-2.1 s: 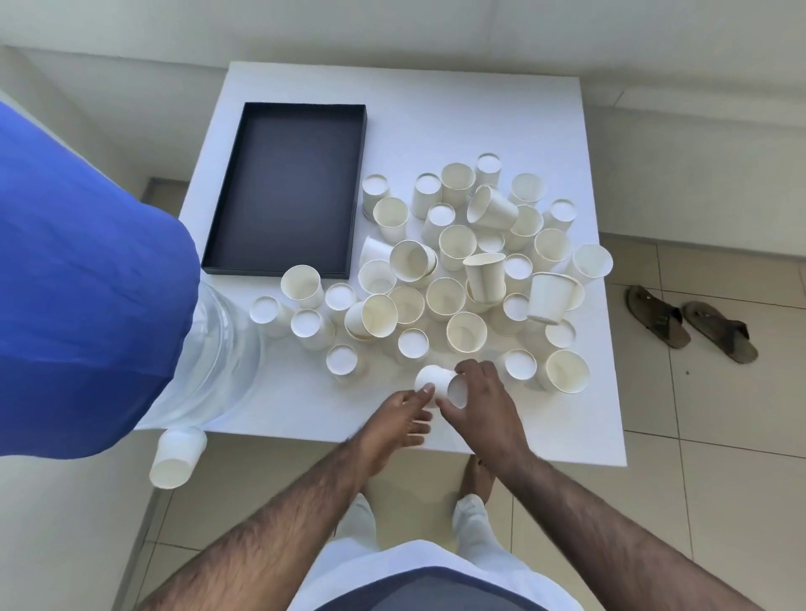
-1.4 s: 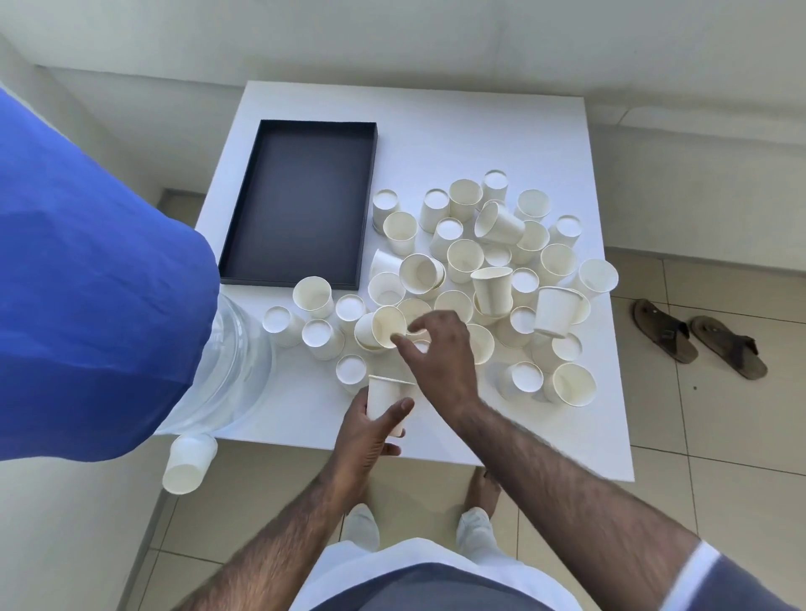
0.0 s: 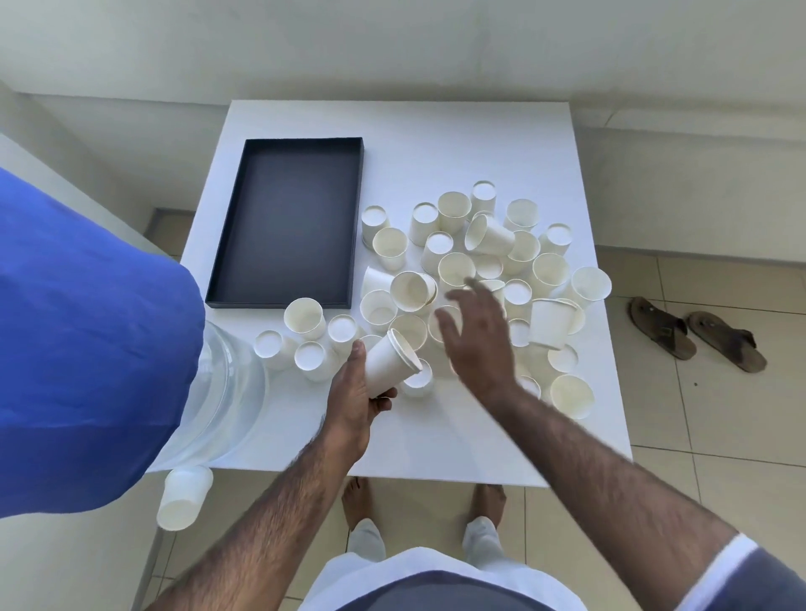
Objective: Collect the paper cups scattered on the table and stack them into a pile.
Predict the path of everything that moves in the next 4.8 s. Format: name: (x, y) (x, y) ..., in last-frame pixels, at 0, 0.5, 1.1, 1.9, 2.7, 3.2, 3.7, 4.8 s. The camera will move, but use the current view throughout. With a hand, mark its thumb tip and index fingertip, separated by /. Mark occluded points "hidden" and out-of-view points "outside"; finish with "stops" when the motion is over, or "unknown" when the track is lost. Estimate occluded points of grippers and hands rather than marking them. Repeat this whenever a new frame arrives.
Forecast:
white paper cup (base of nested stack): (388, 364) (388, 365) (427, 350) (501, 374) (454, 390) (451, 416) (459, 436) (477, 422)
white paper cup: (491, 295) (467, 291) (444, 333) hidden hidden hidden hidden hidden
white paper cup: (412, 291) (412, 291) (412, 291) (421, 286) (451, 382) hidden hidden hidden
white paper cup: (347, 396) (347, 396) (347, 396) (347, 396) (347, 396) (349, 394) (365, 417) hidden
left hand: (362, 342)/(384, 353) (362, 344)/(384, 355) (397, 334)/(433, 344) (421, 292)/(413, 294) (453, 403)/(449, 410) (362, 418)/(340, 380) (376, 426)/(354, 410) (426, 405)/(413, 374)
right hand: (451, 312)/(457, 296) (477, 293)/(484, 303) (422, 365)/(450, 317) (476, 392)/(518, 338) (445, 418)/(457, 344) (440, 447)/(449, 374) (436, 443)/(463, 396) (469, 420)/(504, 376)

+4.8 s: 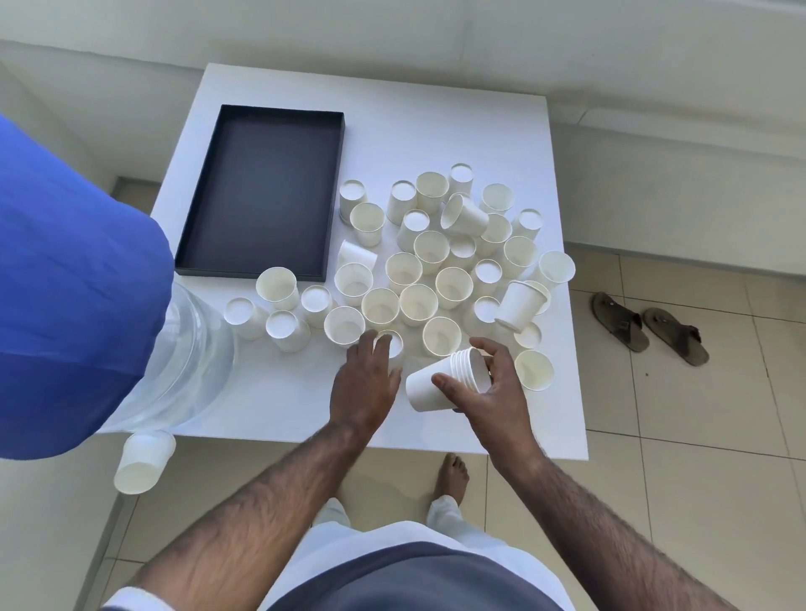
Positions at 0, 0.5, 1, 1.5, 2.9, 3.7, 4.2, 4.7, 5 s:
white paper cup (base of nested stack): (445, 382) (470, 386) (442, 363) (402, 370) (348, 387) (285, 379) (299, 369) (269, 382) (259, 388)
white paper cup: (390, 346) (398, 355) (391, 370) hidden hidden hidden hidden hidden hidden
white paper cup: (344, 326) (344, 326) (344, 326) (344, 326) (344, 326) (334, 325) (318, 340) hidden hidden
left hand: (397, 374)/(385, 344) (400, 371)/(382, 354) (370, 369)/(376, 354) (313, 347)/(276, 321) (320, 364)/(348, 378) (257, 362)/(280, 373) (275, 349)/(302, 360) (240, 368)/(265, 378) (227, 374)/(253, 384)
right hand: (437, 379)/(472, 341) (464, 379)/(494, 347) (437, 351)/(462, 324) (390, 376)/(425, 329) (362, 363)/(354, 342) (348, 347)/(348, 342) (317, 355)/(331, 356) (293, 300)/(291, 284) (289, 290)/(290, 293)

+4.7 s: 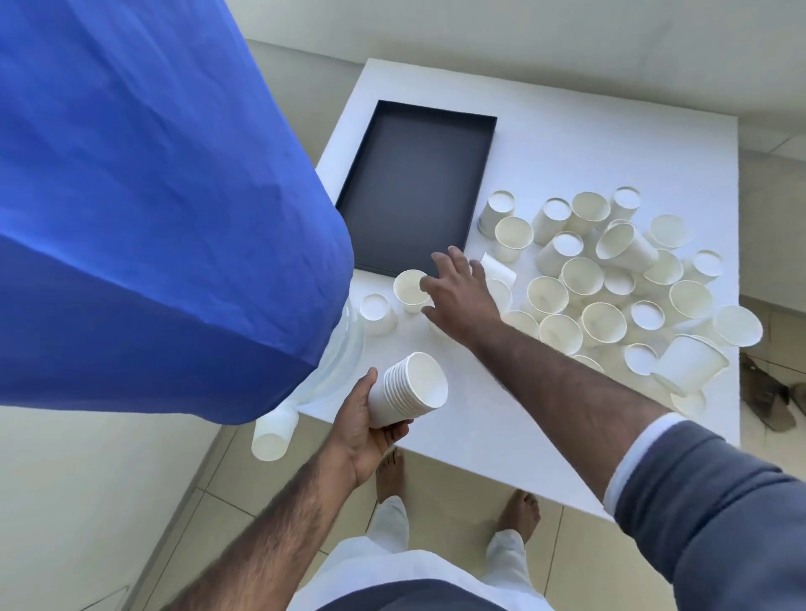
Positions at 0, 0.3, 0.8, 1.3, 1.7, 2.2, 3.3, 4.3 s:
white paper cup (base of nested stack): (405, 391) (396, 395) (447, 376) (507, 378) (547, 387) (590, 407) (557, 378) (587, 380)
white paper cup: (412, 291) (410, 291) (526, 329) (533, 370) hidden hidden hidden hidden
white paper cup: (455, 319) (455, 319) (455, 319) (455, 319) (455, 319) (449, 324) (523, 374) hidden
white paper cup: (377, 312) (377, 312) (377, 312) (377, 312) (377, 312) (377, 312) (377, 312) (447, 352)
left hand: (382, 371)/(400, 385) (370, 375)/(390, 389) (420, 360)/(439, 372) (464, 359)/(486, 376) (475, 328)/(457, 321) (463, 324)/(440, 307) (435, 325)/(410, 306) (448, 360)/(436, 335)
right hand: (431, 309)/(431, 292) (427, 298)/(425, 299) (543, 330)/(552, 343) (513, 395)/(548, 334) (540, 403)/(582, 351) (579, 418)/(629, 372) (555, 391)/(596, 350) (584, 393)/(633, 356)

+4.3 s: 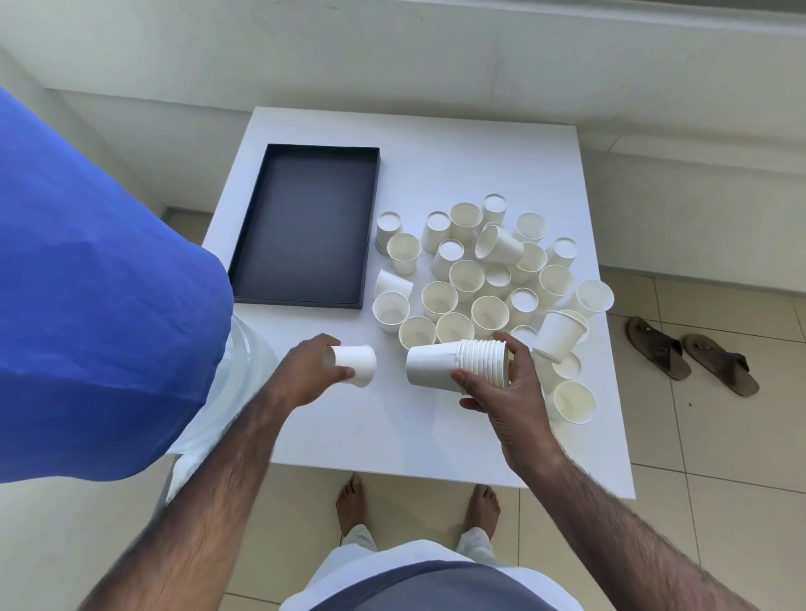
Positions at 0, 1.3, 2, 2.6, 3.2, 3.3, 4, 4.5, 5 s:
white paper cup (base of nested stack): (458, 364) (450, 403) (432, 397) (448, 397) (447, 403) (449, 405) (457, 404) (475, 399) (516, 396)
white paper cup: (559, 335) (563, 335) (516, 324) (459, 381) hidden hidden hidden hidden hidden
white paper cup: (572, 402) (572, 402) (572, 402) (572, 402) (572, 402) (572, 402) (565, 376) (494, 384) hidden
left hand: (351, 372)/(339, 352) (458, 452)/(448, 382) (444, 439)/(431, 378) (454, 443)/(450, 381) (454, 450)/(449, 388) (455, 452)/(450, 388) (458, 450)/(459, 382) (478, 451)/(469, 366) (429, 371)/(415, 338)
right hand: (456, 375)/(492, 336) (562, 333)/(582, 321) (537, 336)/(544, 342) (473, 407)/(479, 404) (555, 420)/(595, 385) (551, 418)/(599, 377) (571, 379)/(584, 340) (465, 408)/(488, 350) (535, 387)/(543, 363)

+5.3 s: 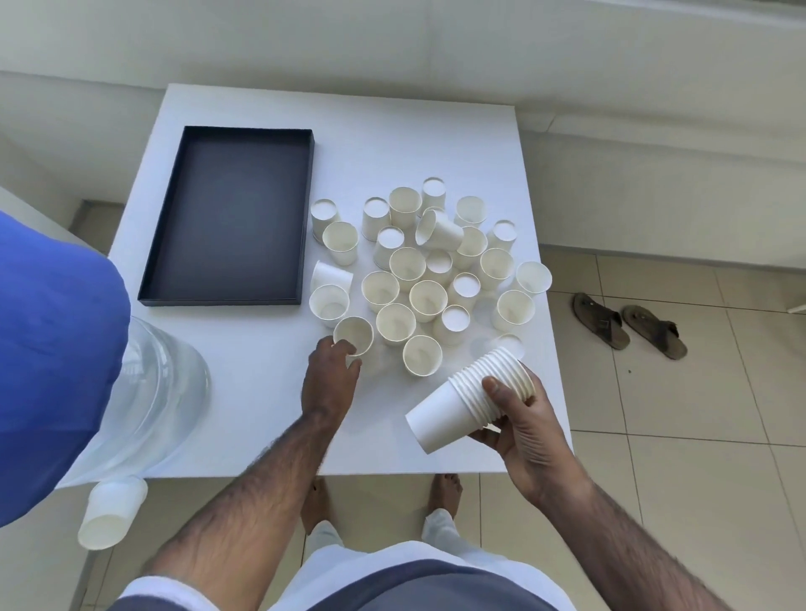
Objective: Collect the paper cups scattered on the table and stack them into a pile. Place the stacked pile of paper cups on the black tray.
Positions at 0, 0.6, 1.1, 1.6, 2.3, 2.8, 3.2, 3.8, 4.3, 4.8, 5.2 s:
white paper cup (base of nested stack): (467, 401) (437, 351) (393, 372) (406, 385) (449, 364) (385, 338) (360, 374) (327, 378) (344, 339) (170, 222) (170, 233)
white paper cup: (353, 338) (336, 400) (343, 393) (376, 394) hidden hidden hidden hidden hidden hidden hidden
white paper cup: (329, 304) (329, 304) (329, 304) (329, 304) (326, 342) (321, 375) (322, 372) (312, 371) hidden hidden hidden
left hand: (357, 363)/(353, 353) (359, 411)/(323, 323) (353, 374)/(350, 339) (332, 335)/(331, 329) (340, 354)/(304, 319) (341, 401)/(315, 331) (342, 392)/(321, 336) (335, 380)/(320, 338) (356, 366)/(325, 330) (192, 219)/(140, 182) (177, 241)/(130, 218)
right hand: (484, 387)/(494, 359) (459, 326)/(469, 300) (408, 347)/(420, 319) (429, 363)/(437, 344) (471, 351)/(476, 333) (421, 312)/(433, 291) (402, 332)/(424, 305) (388, 331)/(397, 302) (371, 305)/(403, 285) (218, 228)/(220, 254) (190, 241)/(209, 269)

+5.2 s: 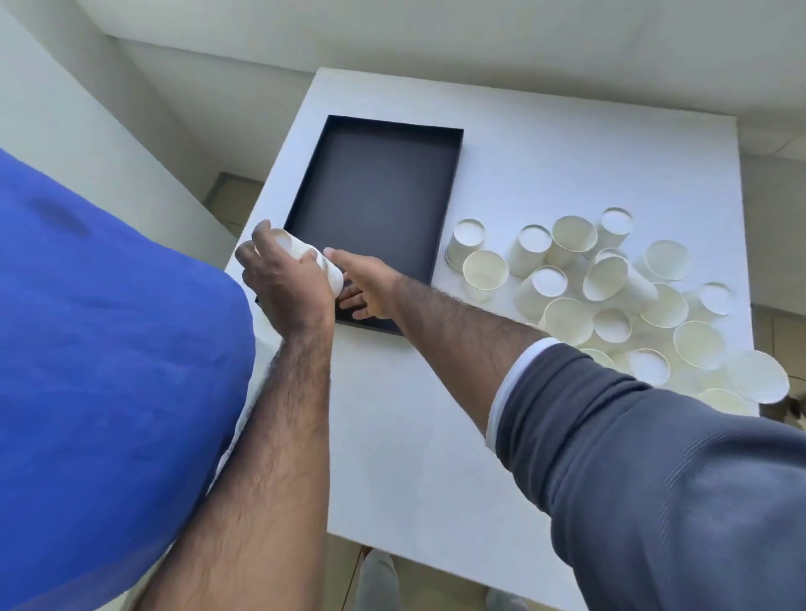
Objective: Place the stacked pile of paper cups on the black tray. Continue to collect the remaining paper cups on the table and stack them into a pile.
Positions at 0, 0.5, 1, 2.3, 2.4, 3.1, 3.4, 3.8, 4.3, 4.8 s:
white paper cup (base of nested stack): (310, 262) (283, 263) (277, 274) (281, 288) stops
white paper cup: (723, 499) (723, 499) (723, 499) (723, 499) (723, 499) (723, 499) (697, 515) (710, 517) (573, 580) (582, 556)
left hand: (307, 255)/(265, 224) (299, 253)/(246, 254) (301, 299)/(265, 287) (546, 535)/(540, 510) (573, 545)/(552, 514) (506, 494)/(531, 506) (506, 482)/(529, 499) (507, 466)/(530, 481) (524, 466)/(549, 499) (545, 488)/(558, 496)
right hand: (320, 254)/(331, 285) (301, 255)/(319, 272) (321, 285)/(316, 278) (660, 586)/(674, 537) outside/(681, 560) (703, 520)/(711, 465) (669, 527)/(700, 502) (696, 521)/(720, 489) (567, 599)/(577, 540) (666, 453)/(689, 439)

